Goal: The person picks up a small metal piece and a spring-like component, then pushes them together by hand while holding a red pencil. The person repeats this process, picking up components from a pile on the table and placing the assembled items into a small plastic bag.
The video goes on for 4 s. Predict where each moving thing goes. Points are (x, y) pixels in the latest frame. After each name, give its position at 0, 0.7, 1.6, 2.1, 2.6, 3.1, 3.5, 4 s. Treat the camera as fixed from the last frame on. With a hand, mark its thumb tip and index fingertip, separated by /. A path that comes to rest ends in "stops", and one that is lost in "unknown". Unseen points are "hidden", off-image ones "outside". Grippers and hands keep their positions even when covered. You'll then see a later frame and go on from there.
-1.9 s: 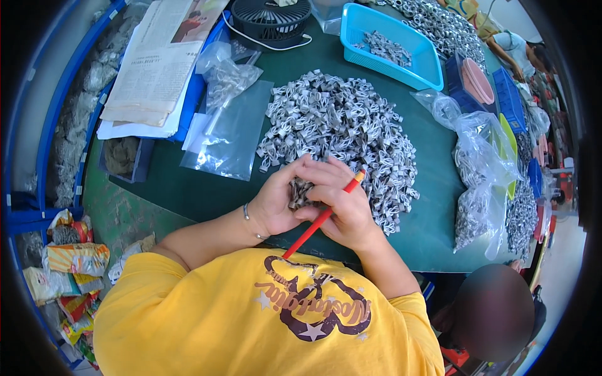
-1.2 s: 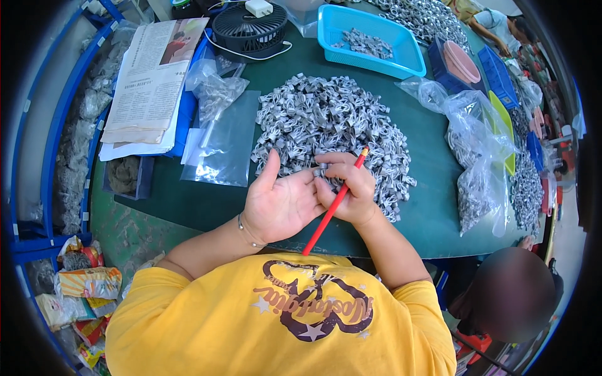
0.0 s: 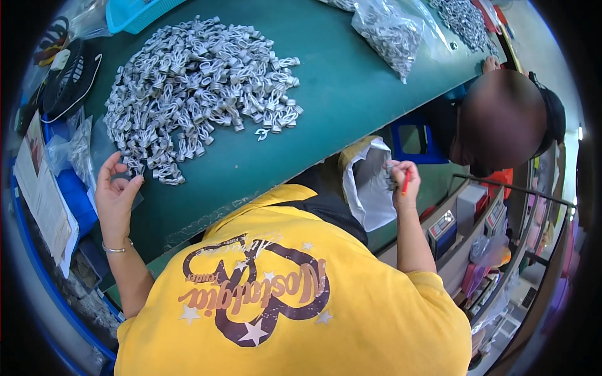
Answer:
red pencil: (406, 181) (257, 151) (242, 105) (235, 131) (223, 140) (214, 133) (236, 133) (233, 139)
small knot-shaped metal piece: hidden hidden (183, 111) (180, 120) (185, 115) (130, 156) (160, 159) (155, 167)
left hand: (136, 177)/(118, 153) (185, 174)/(151, 142) (180, 128)/(165, 117) (173, 135)/(156, 122) (175, 130)/(179, 116) (136, 138)/(138, 147) (184, 151)/(165, 133) (174, 152)/(162, 141)
right hand: (393, 165)/(399, 163) (222, 154)/(226, 143) (194, 81)/(206, 78) (200, 116)/(213, 96) (193, 123)/(217, 97) (207, 119)/(206, 113) (193, 109)/(205, 97) (197, 126)/(209, 108)

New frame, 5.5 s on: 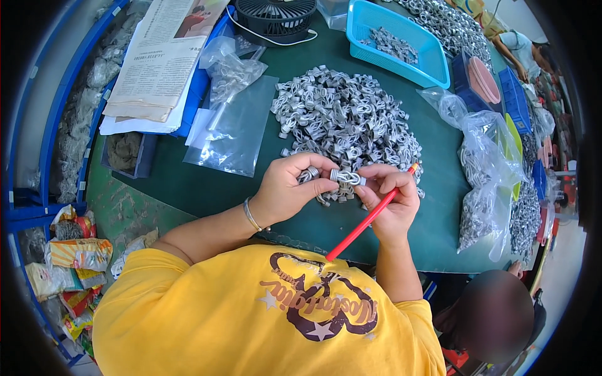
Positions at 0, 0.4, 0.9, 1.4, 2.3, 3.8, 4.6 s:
red pencil: (373, 214) (374, 219) (374, 220) (374, 211) (374, 195) (363, 192) (363, 205)
small knot-shaped metal piece: (348, 178) (348, 187) (351, 187) (359, 178) (372, 164) hidden hidden
left hand: (333, 187)/(334, 169) (333, 191)/(335, 177) (333, 193)/(334, 179) (328, 188)/(332, 173) (330, 181)/(331, 166) (316, 175)/(317, 171) (328, 187)/(329, 172)
right hand: (359, 187)/(382, 188) (364, 186)/(379, 186) (363, 192)/(382, 192) (358, 190)/(383, 195) (371, 170)/(386, 173) (361, 172)/(371, 175) (351, 182)/(371, 189)

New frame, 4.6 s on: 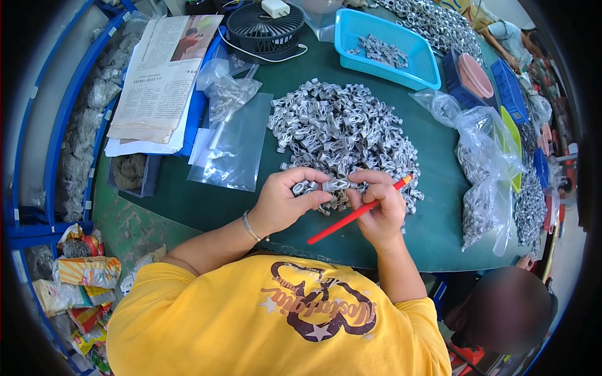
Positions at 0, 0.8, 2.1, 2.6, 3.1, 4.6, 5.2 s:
red pencil: (360, 211) (364, 222) (369, 220) (365, 225) (350, 196) (354, 230) (352, 210)
handful of small metal pieces: (304, 188) (302, 187) (298, 193) (300, 193) (297, 195) (308, 205) (294, 197)
left hand: (326, 196)/(326, 182) (325, 193)/(328, 185) (325, 200)/(324, 186) (326, 201)/(330, 188) (308, 178)/(310, 175) (320, 182)/(331, 183) (301, 177)/(303, 174)
right hand: (347, 190)/(367, 195) (350, 202)/(374, 203) (358, 184)/(371, 182) (353, 204)/(379, 201) (344, 181)/(359, 180) (342, 206)/(366, 211) (346, 201)/(352, 194)

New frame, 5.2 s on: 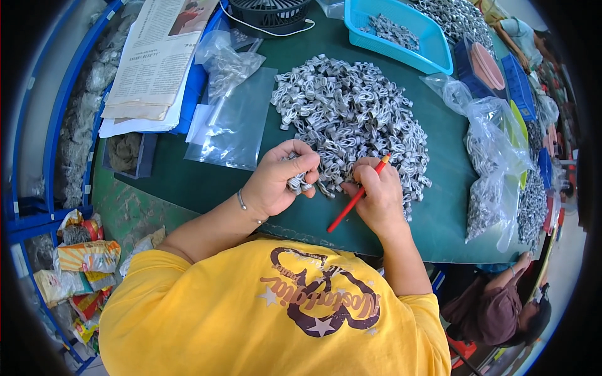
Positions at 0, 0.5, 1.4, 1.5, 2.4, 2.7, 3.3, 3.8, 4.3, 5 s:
red pencil: (359, 194) (376, 213) (375, 216) (371, 218) (387, 209) (386, 211) (369, 210) (335, 200) (466, 261) (432, 281)
handful of small metal pieces: (298, 178) (311, 177) (312, 177) (313, 184) (312, 176) (310, 177) (313, 176) (327, 171) (453, 233) hidden
left hand: (307, 156)/(309, 154) (335, 188)/(336, 173) (336, 184)/(337, 175) (334, 179)/(337, 172) (337, 187)/(338, 171) (335, 189)/(335, 175) (336, 183)/(339, 170) (294, 129)/(352, 154) (302, 143)/(309, 127) (304, 157)/(306, 144)
right hand: (353, 184)/(360, 177) (363, 183)/(385, 188) (357, 193)/(387, 193) (352, 196)/(380, 197) (374, 168)/(388, 174) (367, 174)/(380, 177) (357, 187)/(385, 185) (313, 180)/(329, 167) (467, 226)/(468, 227) (446, 258)/(448, 261)

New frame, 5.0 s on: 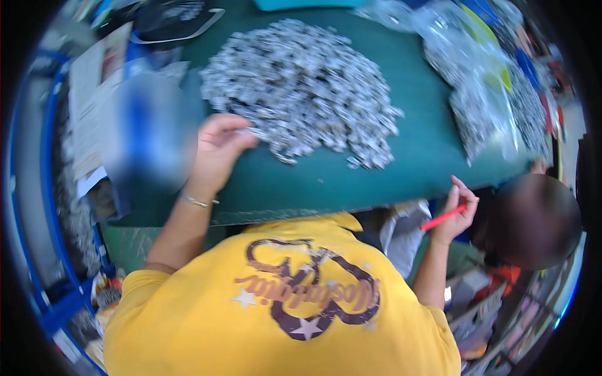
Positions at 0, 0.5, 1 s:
red pencil: (445, 216) (332, 184) (332, 170)
small knot-shaped metal piece: (250, 132) (282, 156) (301, 145)
left hand: (249, 136)/(246, 123) (274, 164)/(270, 143) (279, 155)/(284, 141)
right hand: (452, 187)/(455, 189) (306, 150)/(308, 140) (311, 154)/(337, 139)

